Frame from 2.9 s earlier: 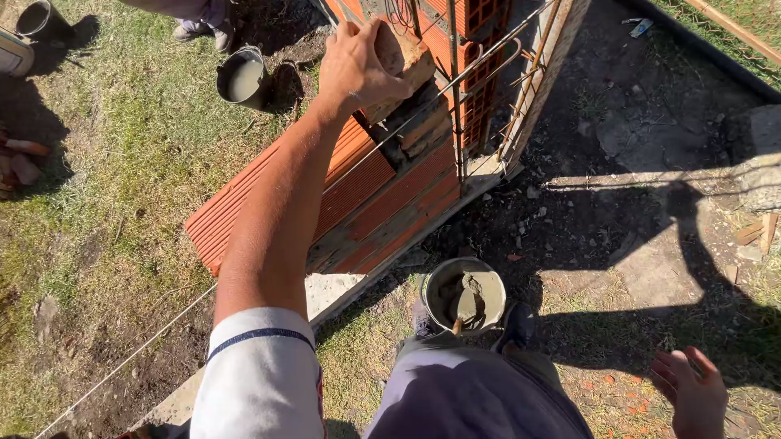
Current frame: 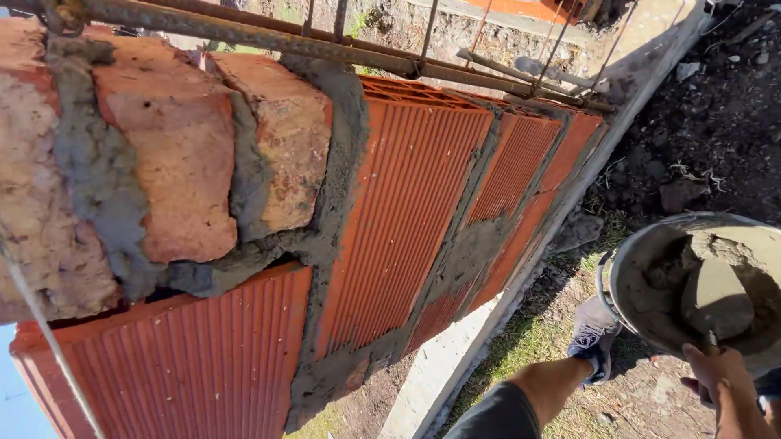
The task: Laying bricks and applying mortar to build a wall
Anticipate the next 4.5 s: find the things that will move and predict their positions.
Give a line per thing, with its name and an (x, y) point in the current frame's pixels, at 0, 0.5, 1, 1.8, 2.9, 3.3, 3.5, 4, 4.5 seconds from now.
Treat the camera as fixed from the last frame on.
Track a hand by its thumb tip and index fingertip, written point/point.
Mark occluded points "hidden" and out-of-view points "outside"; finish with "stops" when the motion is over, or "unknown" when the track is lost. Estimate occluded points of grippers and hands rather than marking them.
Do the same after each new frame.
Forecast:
steel trowel with wooden handle: (714, 311) outside (612, 200) (335, 162) (378, 162) hidden (274, 114) hidden hidden
right hand: (687, 343)/(700, 359) outside (636, 373)/(625, 360) (518, 289)/(557, 313) (601, 346)/(613, 322) (548, 366)/(543, 302) (443, 301)/(491, 292) outside/(474, 369) unknown

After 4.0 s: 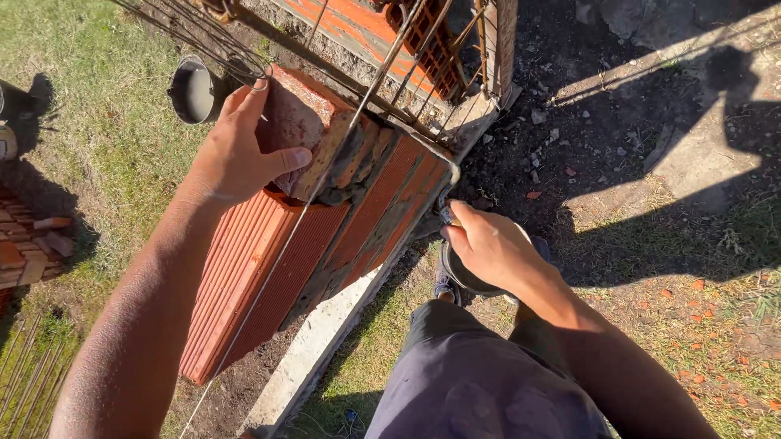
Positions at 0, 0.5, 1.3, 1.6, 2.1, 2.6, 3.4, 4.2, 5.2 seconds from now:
steel trowel with wooden handle: (437, 152) (459, 142) (306, 121) (299, 122) (287, 122) (469, 197) (434, 194) (284, 123) (338, 154)
left hand: (305, 151)/(261, 78) (304, 151)/(266, 72) (318, 156)/(271, 80) (323, 153)/(279, 96) (324, 150)/(280, 84) unknown
right hand: (449, 230)/(455, 216) (495, 285)/(487, 240) (349, 223)/(356, 189) (342, 223)/(347, 194) (328, 223)/(332, 188) (433, 251)/(424, 266) (413, 257)/(411, 280) (310, 190)/(341, 228) (334, 214)/(356, 237)

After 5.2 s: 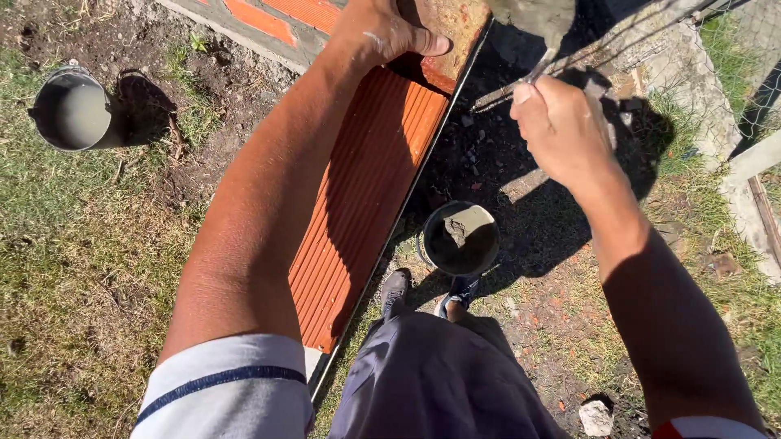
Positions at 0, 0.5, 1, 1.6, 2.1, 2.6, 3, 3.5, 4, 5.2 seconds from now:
steel trowel with wooden handle: (543, 22) (536, 158) (442, 150) (434, 216) (451, 238) (507, 250) (501, 264) (502, 237) (490, 243) (480, 260)
black bucket of mortar: (460, 239) (460, 239) (460, 239) (460, 239) (460, 239) (460, 239) (460, 239) (493, 242) (491, 248) (481, 245)
left hand: (445, 52)/(413, 21) (443, 51)/(416, 29) (440, 44)/(417, 37) (434, 46)/(411, 31) (689, 147)/(642, 117) (493, 280)/(479, 267) (424, 252)/(401, 244) (471, 246)/(481, 224) (464, 236)/(482, 215) (452, 229)/(464, 207)
right hand: (520, 92)/(522, 126) (542, 204)/(534, 222) (467, 163)/(456, 187) (449, 238)/(444, 265) (459, 277)/(455, 281) (507, 280)/(508, 285) (506, 292)/(510, 297) (501, 256)/(501, 255) (494, 280)/(493, 270) (492, 286)/(498, 289)

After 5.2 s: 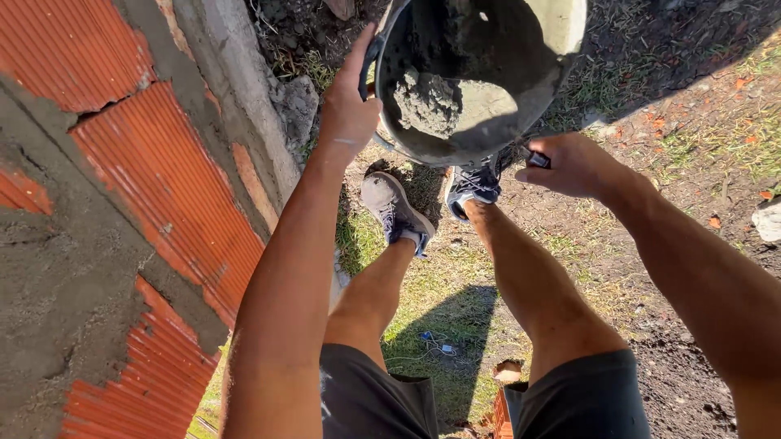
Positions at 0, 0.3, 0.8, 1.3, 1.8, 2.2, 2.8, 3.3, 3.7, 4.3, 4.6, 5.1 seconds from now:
steel trowel with wooden handle: (482, 116) (563, 178) hidden hidden hidden hidden hidden hidden hidden hidden hidden hidden
black bucket of mortar: (476, 67) (421, 33) stops
left hand: (369, 105)/(365, 20) (325, 200)/(293, 133) unknown
right hand: (522, 178)/(540, 170) (621, 288)/(645, 285) unknown

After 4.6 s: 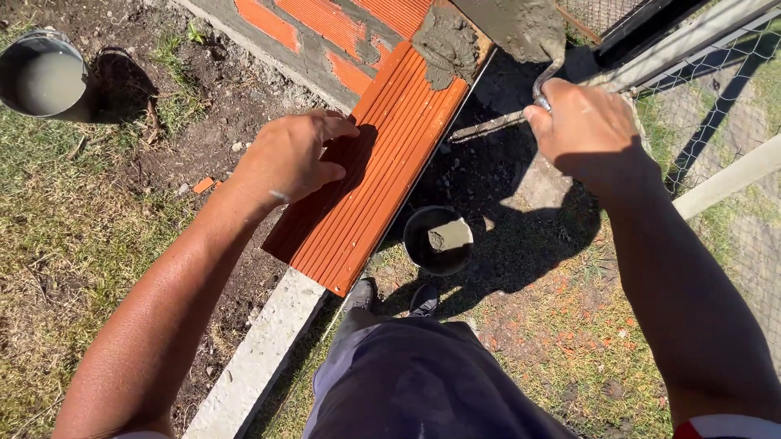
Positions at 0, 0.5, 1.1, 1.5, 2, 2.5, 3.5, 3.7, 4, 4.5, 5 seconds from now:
steel trowel with wooden handle: (527, 30) (500, 54) (489, 62) (472, 80) (480, 62) (533, 36) (497, 83) (520, 83) (489, 76) (544, 68) (541, 113)
left hand: (339, 177)/(356, 130) (357, 181)/(346, 104) (361, 198)/(349, 111) (363, 196)/(351, 112) (362, 195)/(349, 114) (363, 198)/(351, 109) (361, 200)/(351, 115) (364, 201)/(352, 114) (361, 198)/(350, 114) (357, 199)/(346, 117) (368, 183)/(355, 101)
right hand: (532, 116)/(553, 120) (523, 136)/(544, 135) (514, 144)/(528, 139) (495, 162)/(514, 148) (498, 142)/(515, 139) (588, 90)/(594, 85) (562, 95)/(564, 118) (589, 86)/(590, 110) (550, 87)/(547, 113) (609, 87)/(602, 104) (586, 156)/(573, 173)

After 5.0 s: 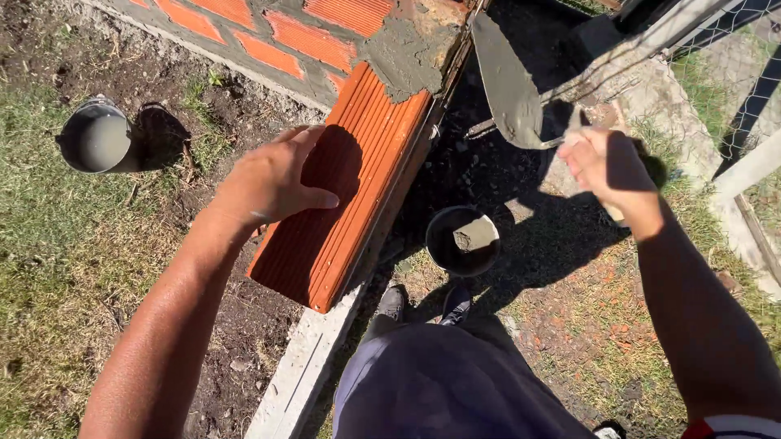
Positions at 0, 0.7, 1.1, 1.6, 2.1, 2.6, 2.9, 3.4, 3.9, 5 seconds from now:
steel trowel with wooden handle: (515, 104) (437, 156) (433, 145) (423, 139) (423, 135) (412, 145) (408, 172) (422, 187) (409, 205) (438, 211)
left hand: (338, 201)/(319, 125) (354, 237)/(393, 223) (383, 236)/(441, 223) (381, 240)/(433, 216) (383, 244)/(434, 218) (384, 246)/(426, 219) (381, 249)/(422, 216) (383, 244)/(421, 211) (387, 252)/(419, 215) (330, 208)/(328, 172)
right hand: (569, 141)/(559, 160) (450, 198)/(439, 214) (450, 190)/(439, 203) (444, 184)/(431, 200) (445, 179)/(433, 194) (442, 181)/(434, 206) (428, 201)/(429, 221) (436, 221)/(429, 239) (424, 235)/(419, 250) (449, 222)/(442, 242)

